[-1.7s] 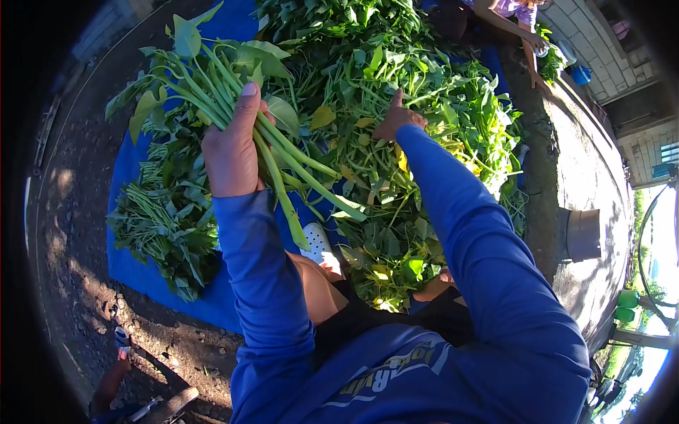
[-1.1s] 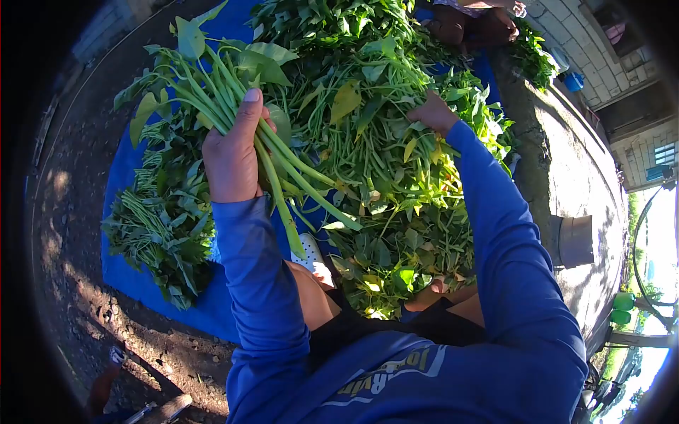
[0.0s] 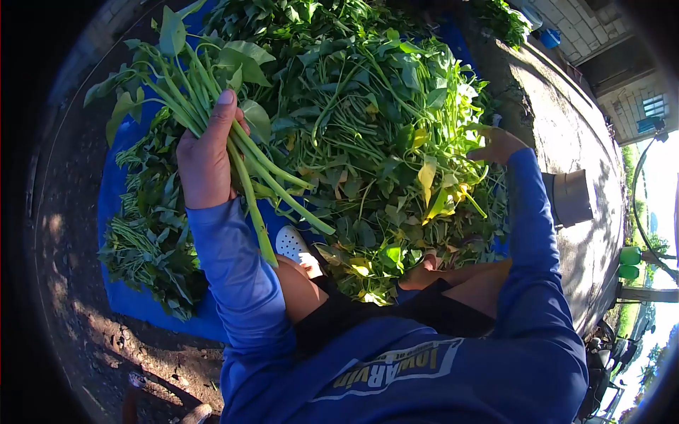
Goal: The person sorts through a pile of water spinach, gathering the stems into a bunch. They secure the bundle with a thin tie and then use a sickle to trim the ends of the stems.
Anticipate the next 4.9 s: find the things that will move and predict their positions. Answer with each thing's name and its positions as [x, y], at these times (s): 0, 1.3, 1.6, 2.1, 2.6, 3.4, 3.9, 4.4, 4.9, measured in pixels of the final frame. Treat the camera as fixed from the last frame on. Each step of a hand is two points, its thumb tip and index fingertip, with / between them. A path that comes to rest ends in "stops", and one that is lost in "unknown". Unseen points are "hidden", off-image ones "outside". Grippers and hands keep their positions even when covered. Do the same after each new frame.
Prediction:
bunch of water spinach: [204, 111] [216, 111] [273, 115] [348, 130] [417, 171] [368, 150] [332, 135] [328, 133] [322, 134]
leafy water spinach stem: hidden [497, 92] [464, 144] [411, 143] hidden hidden hidden hidden hidden
left hand: [225, 91]/[232, 107] [245, 106]/[257, 124] [311, 122]/[314, 132] [385, 167]/[378, 165] [420, 239]/[412, 224] [395, 189]/[373, 182] [356, 144]/[347, 159] [351, 136]/[347, 160] [347, 145]/[340, 169]
right hand: [470, 156]/[468, 125] [505, 113]/[496, 91] [470, 168]/[468, 145] [421, 205]/[425, 174] [431, 232]/[403, 200] [375, 129]/[377, 117] [406, 145]/[406, 132] [348, 232]/[365, 211] [438, 146]/[438, 142]

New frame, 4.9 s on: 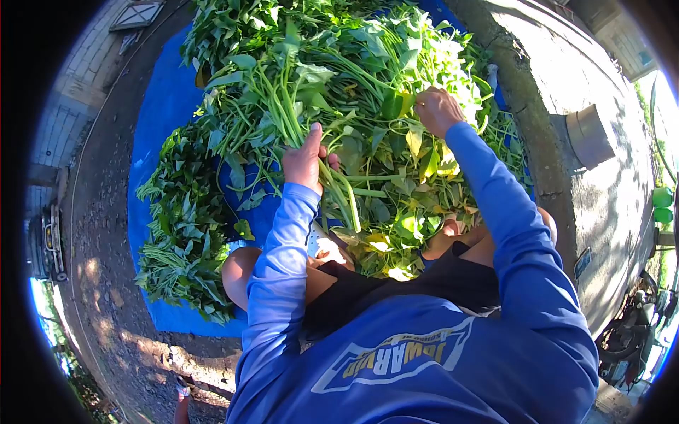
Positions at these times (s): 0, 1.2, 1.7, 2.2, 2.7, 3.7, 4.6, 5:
bunch of water spinach: [291, 122] [291, 139] [291, 147] [291, 146] [292, 145] [302, 171] [293, 147] [299, 151]
leafy water spinach stem: hidden [340, 72] [337, 77] [361, 62] [371, 46] hidden hidden hidden
leafy water spinach stem: hidden hidden hidden hidden hidden hidden [371, 71] [390, 91]
left hand: [316, 125]/[318, 149] [317, 141]/[322, 162] [317, 150]/[321, 166] [318, 153]/[323, 170] [325, 151]/[327, 164] [330, 172]/[333, 184] [324, 159]/[323, 166] [330, 162]/[328, 170]
right hand: [418, 104]/[419, 101] [351, 80]/[355, 75] [348, 85]/[352, 83] [369, 81]/[372, 70] [382, 68]/[385, 53] [334, 210]/[329, 198] [355, 51]/[357, 37] [383, 89]/[376, 66]

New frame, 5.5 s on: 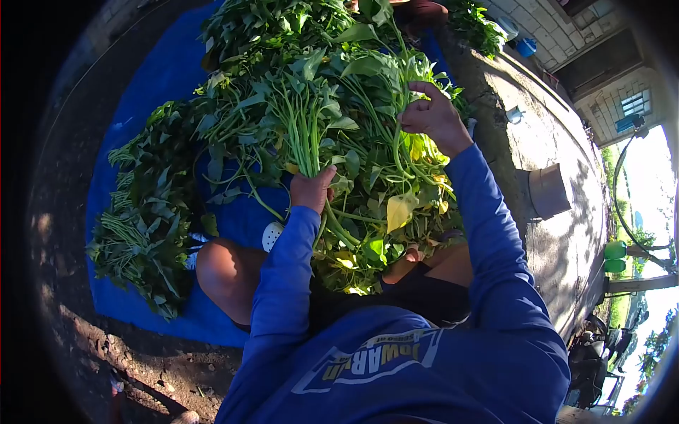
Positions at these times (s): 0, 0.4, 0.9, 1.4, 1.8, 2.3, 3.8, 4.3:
bunch of water spinach: [307, 151] [319, 151] [320, 162] [320, 162] [313, 155] [313, 154] [336, 158] [330, 153]
leafy water spinach stem: [405, 101] [381, 102] hidden hidden hidden hidden hidden hidden
left hand: [334, 166]/[327, 170] [342, 162]/[337, 167] [351, 174]/[343, 176] [346, 168]/[341, 176] [336, 155]/[327, 160] [332, 150]/[321, 158] [333, 142]/[328, 169] [332, 142]/[326, 167]
right hand: [403, 116]/[407, 89] [382, 116]/[386, 86] [328, 161]/[333, 139] [379, 225]/[373, 214] [405, 276]/[399, 261] [443, 274]/[442, 253] [360, 227]/[355, 212] [363, 229]/[361, 231]

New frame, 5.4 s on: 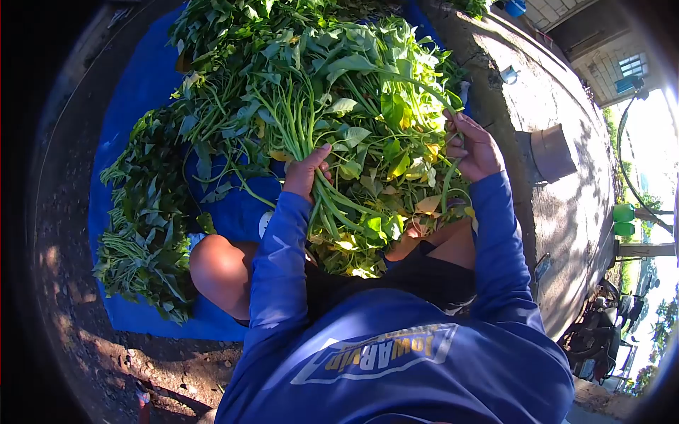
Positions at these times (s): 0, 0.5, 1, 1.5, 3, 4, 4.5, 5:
bunch of water spinach: [299, 140] [305, 145] [305, 160] [312, 158] [309, 156] [297, 144] [282, 140] [284, 136]
leafy water spinach stem: [437, 98] [412, 97] [340, 158] hidden hidden hidden hidden hidden
leafy water spinach stem: hidden hidden hidden hidden hidden hidden [354, 85] [413, 15]
left hand: [327, 144]/[325, 152] [331, 149]/[331, 160] [331, 162]/[326, 164] [339, 165]/[334, 167] [335, 169]/[331, 176] [322, 150]/[317, 155] [311, 148]/[311, 155] [314, 145]/[314, 153]
right hand: [460, 116]/[447, 112] [428, 121]/[418, 111] [358, 177]/[349, 182] [345, 191]/[340, 200] [350, 212]/[351, 201] [404, 162]/[398, 154] [367, 102]/[369, 97] [414, 26]/[404, 20]

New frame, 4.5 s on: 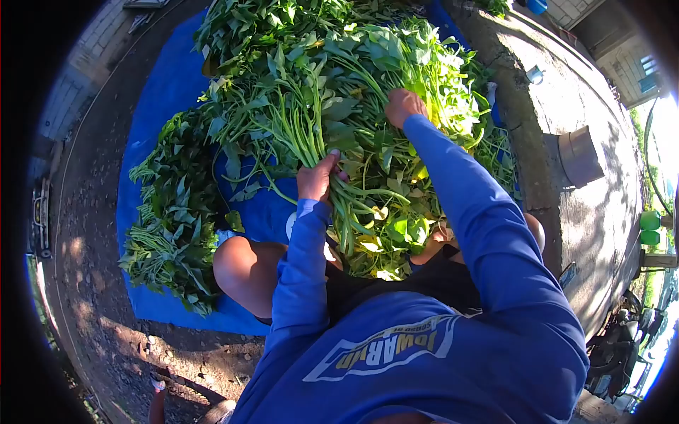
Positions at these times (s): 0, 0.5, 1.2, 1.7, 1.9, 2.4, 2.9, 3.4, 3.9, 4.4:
bunch of water spinach: [306, 143] [308, 140] [322, 150] [327, 156] [321, 157] [296, 152] [287, 134] [267, 128] [282, 136] [290, 145]
leafy water spinach stem: [377, 88] [426, 16] [345, 125] hidden hidden hidden hidden hidden hidden hidden
left hand: [335, 152]/[335, 158] [336, 148]/[338, 157] [345, 157]/[349, 165] [350, 163]/[341, 168] [343, 164]/[335, 169] [318, 150]/[327, 151] [314, 123]/[312, 131] [290, 109]/[289, 124] [306, 122]/[307, 137] [322, 141]/[320, 145]
right hand: [391, 105]/[392, 100] [427, 28]/[417, 22] [356, 158]/[360, 139] [351, 186]/[353, 182] [348, 187]/[346, 184] [332, 188]/[330, 174] [389, 204]/[377, 181] [414, 232]/[423, 219] [391, 252]/[391, 247] [338, 202]/[337, 195]

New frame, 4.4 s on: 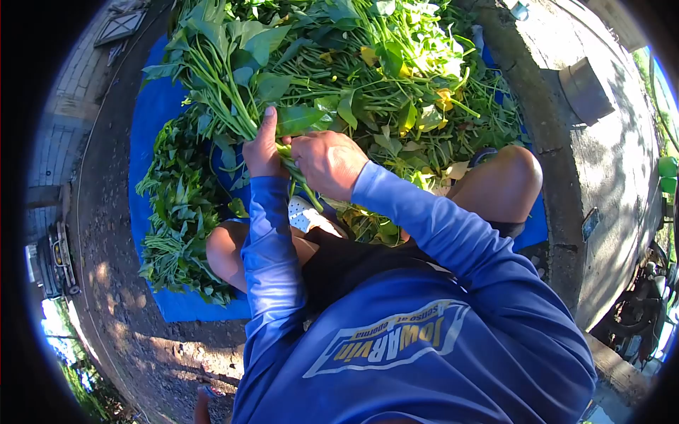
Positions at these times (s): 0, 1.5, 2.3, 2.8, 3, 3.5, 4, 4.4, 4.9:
bunch of water spinach: [244, 119] [258, 114] [268, 105] [272, 101] [271, 106] [277, 106] [296, 107] [292, 114] [252, 111]
leafy water spinach stem: hidden hidden hidden [404, 43] [411, 15] [379, 33] [316, 94] hidden hidden
left hand: [274, 107]/[277, 111] [285, 109]/[289, 113] [296, 108]/[299, 114] [300, 110]/[303, 112] [300, 112]/[308, 120] [306, 108]/[308, 113] [315, 104]/[326, 118] [315, 114]/[319, 120] [275, 102]/[282, 98]
right hand: [303, 163]/[301, 156] [415, 55]/[425, 39] [399, 9]/[396, 11] [405, 57]/[405, 40] [411, 11]/[406, 20] [382, 45]/[390, 36] [329, 116]/[330, 109] [331, 131]/[325, 127] [355, 151]/[341, 148]

